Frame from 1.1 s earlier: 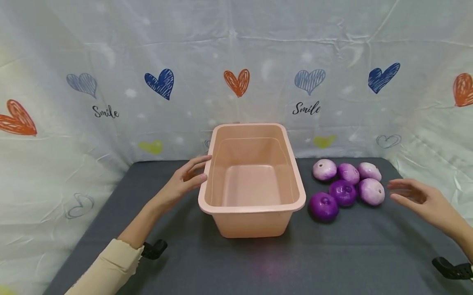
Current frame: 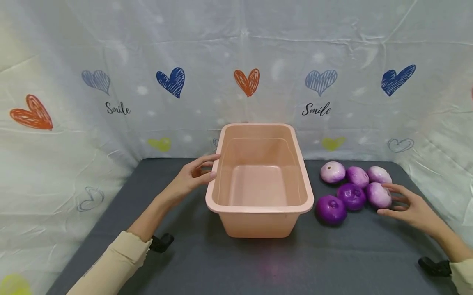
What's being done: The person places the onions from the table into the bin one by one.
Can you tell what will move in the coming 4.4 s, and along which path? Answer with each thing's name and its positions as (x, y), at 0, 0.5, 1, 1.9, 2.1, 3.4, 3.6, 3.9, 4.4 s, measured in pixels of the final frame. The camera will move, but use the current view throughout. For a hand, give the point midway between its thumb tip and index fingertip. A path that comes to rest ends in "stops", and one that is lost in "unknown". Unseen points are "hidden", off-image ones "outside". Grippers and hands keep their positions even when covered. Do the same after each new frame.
purple and white onion: (378, 195) (379, 196) (389, 197) (361, 162) (352, 156) (295, 152) (261, 175) stops
right hand: (362, 196) (358, 196) (369, 194) (347, 163) (338, 156) (293, 148) (295, 148) (306, 152) (320, 166)

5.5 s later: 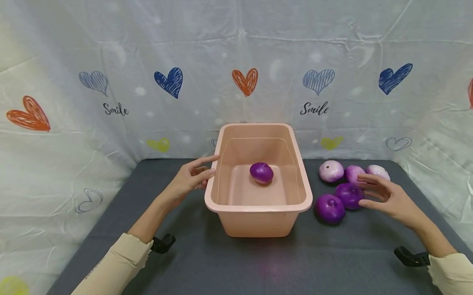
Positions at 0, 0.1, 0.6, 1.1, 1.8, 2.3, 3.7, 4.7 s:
purple and white onion: (350, 196) (350, 196) (350, 196) (349, 194) (355, 192) (363, 180) (327, 151) (293, 148)
right hand: (341, 188) (344, 189) (337, 193) (333, 192) (340, 189) (351, 179) (316, 150) (283, 147)

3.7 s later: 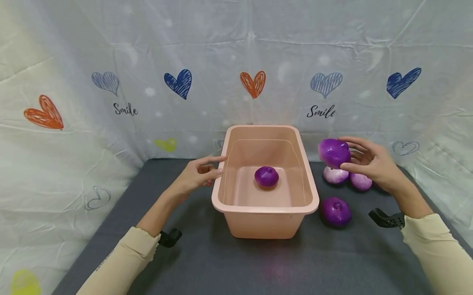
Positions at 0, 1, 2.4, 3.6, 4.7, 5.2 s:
purple and white onion: (334, 153) (301, 151) (257, 200) stops
purple and white onion: (336, 212) (336, 212) (336, 212) (335, 212) (350, 191) (351, 177)
right hand: (322, 153) (290, 149) (329, 179) (319, 203) (332, 186) (334, 171)

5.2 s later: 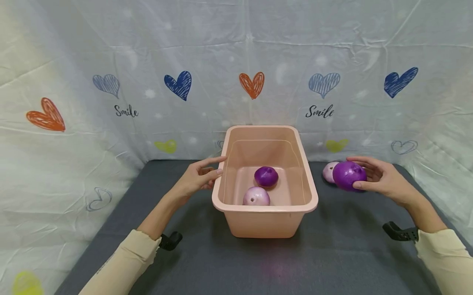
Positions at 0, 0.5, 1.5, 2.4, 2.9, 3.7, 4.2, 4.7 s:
purple and white onion: (350, 176) (342, 162) (311, 149) (256, 200) stops
right hand: (333, 170) (325, 157) (294, 145) (276, 147) (298, 150) (345, 159) (369, 163) (373, 173)

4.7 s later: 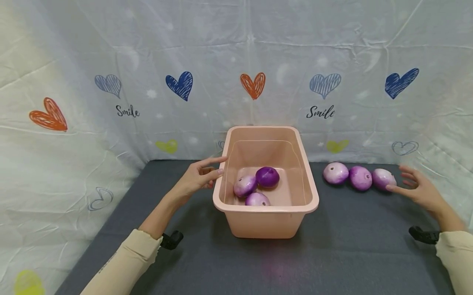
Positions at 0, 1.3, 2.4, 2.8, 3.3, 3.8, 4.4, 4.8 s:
purple and white onion: (384, 179) (386, 179) (387, 176) (375, 167) (355, 161) (343, 160) (328, 148) (311, 143)
right hand: (374, 174) (366, 177) (370, 174) (359, 167) (341, 161) (330, 159) (315, 147) (300, 143)

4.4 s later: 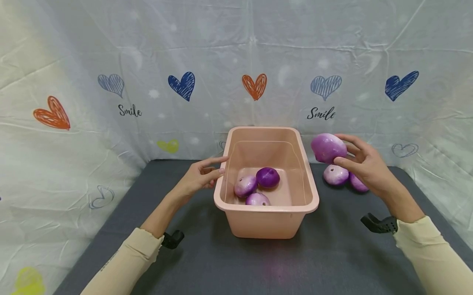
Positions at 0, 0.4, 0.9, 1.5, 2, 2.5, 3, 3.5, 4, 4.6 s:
purple and white onion: (329, 148) (312, 144) (297, 149) (284, 200) stops
right hand: (315, 148) (300, 143) (289, 144) (307, 151) (326, 156) (341, 162) (349, 170) (343, 173) (342, 173) (348, 174)

